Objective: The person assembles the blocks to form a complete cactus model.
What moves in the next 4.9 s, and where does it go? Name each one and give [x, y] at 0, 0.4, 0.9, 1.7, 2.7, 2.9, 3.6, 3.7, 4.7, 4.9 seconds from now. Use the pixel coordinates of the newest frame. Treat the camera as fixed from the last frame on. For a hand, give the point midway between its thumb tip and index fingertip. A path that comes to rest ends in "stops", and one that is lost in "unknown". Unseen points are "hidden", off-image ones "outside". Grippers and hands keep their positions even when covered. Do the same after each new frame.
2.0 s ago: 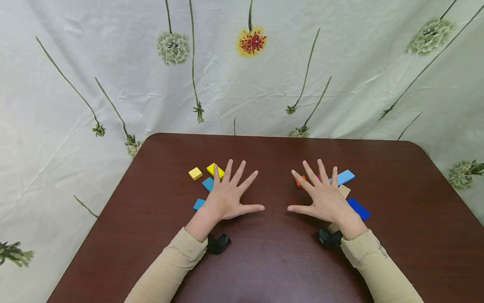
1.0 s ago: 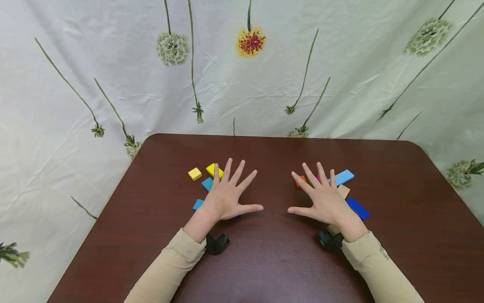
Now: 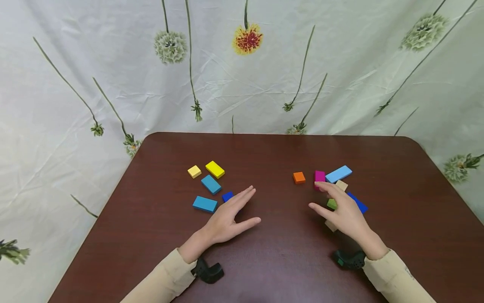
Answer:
long natural wood block: [334, 224] [334, 224] [334, 224] [339, 216] [307, 219] [296, 219] [274, 221] [273, 221] [272, 224] [272, 225]
small lime green block: [333, 204] [333, 204] [333, 204] [333, 204] [318, 196] stops
left hand: [247, 203] [243, 206] [241, 212] [242, 214] [244, 217] [246, 218] [259, 230] [260, 231] [260, 237] [260, 237]
right hand: [303, 193] [322, 196] [335, 201] [331, 214] [299, 216] [287, 217] [265, 218] [264, 218] [267, 237] [267, 238]

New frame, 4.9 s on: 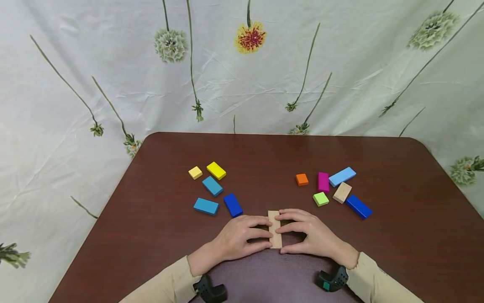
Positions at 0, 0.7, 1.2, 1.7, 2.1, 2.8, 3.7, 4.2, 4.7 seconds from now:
right hand: [270, 241] [270, 243] [270, 244] [270, 245] [273, 230] [311, 174] [332, 168] [333, 172] [333, 174]

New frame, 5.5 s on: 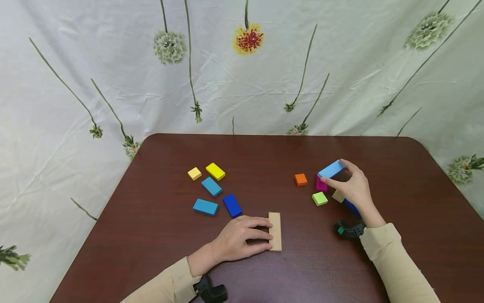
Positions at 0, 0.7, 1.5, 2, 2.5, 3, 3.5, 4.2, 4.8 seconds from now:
long natural wood block: [275, 231] [275, 231] [275, 231] [275, 231] [275, 231] [275, 231] [274, 238] [276, 243] [277, 244]
long light blue block: [331, 170] [299, 175] [279, 186] [279, 191] [276, 194] [275, 198] [274, 203] [274, 206] hidden
right hand: [323, 168] [290, 173] [269, 186] [268, 190] [265, 191] [264, 194] [264, 200] [265, 204] unknown

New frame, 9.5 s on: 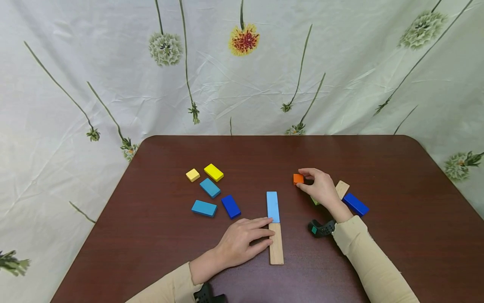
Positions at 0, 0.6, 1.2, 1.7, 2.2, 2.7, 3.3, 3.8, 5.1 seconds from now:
small orange block: [298, 179] [296, 177] [281, 178] [275, 181] [273, 183] stops
right hand: [289, 178] [286, 177] [272, 177] [265, 179] [263, 181] stops

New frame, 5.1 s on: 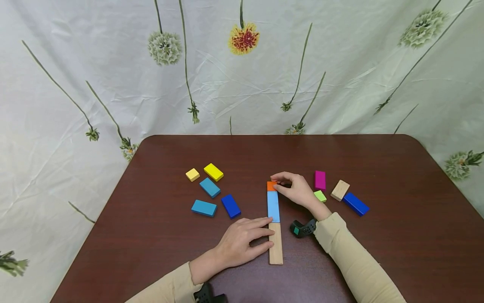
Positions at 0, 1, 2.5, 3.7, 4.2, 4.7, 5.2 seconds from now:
magenta block: [320, 180] [320, 180] [320, 180] [318, 179] [315, 177] [305, 178] [296, 187]
right hand: [263, 182] [266, 179] [310, 169] [308, 177] [305, 175] [296, 176] [287, 185]

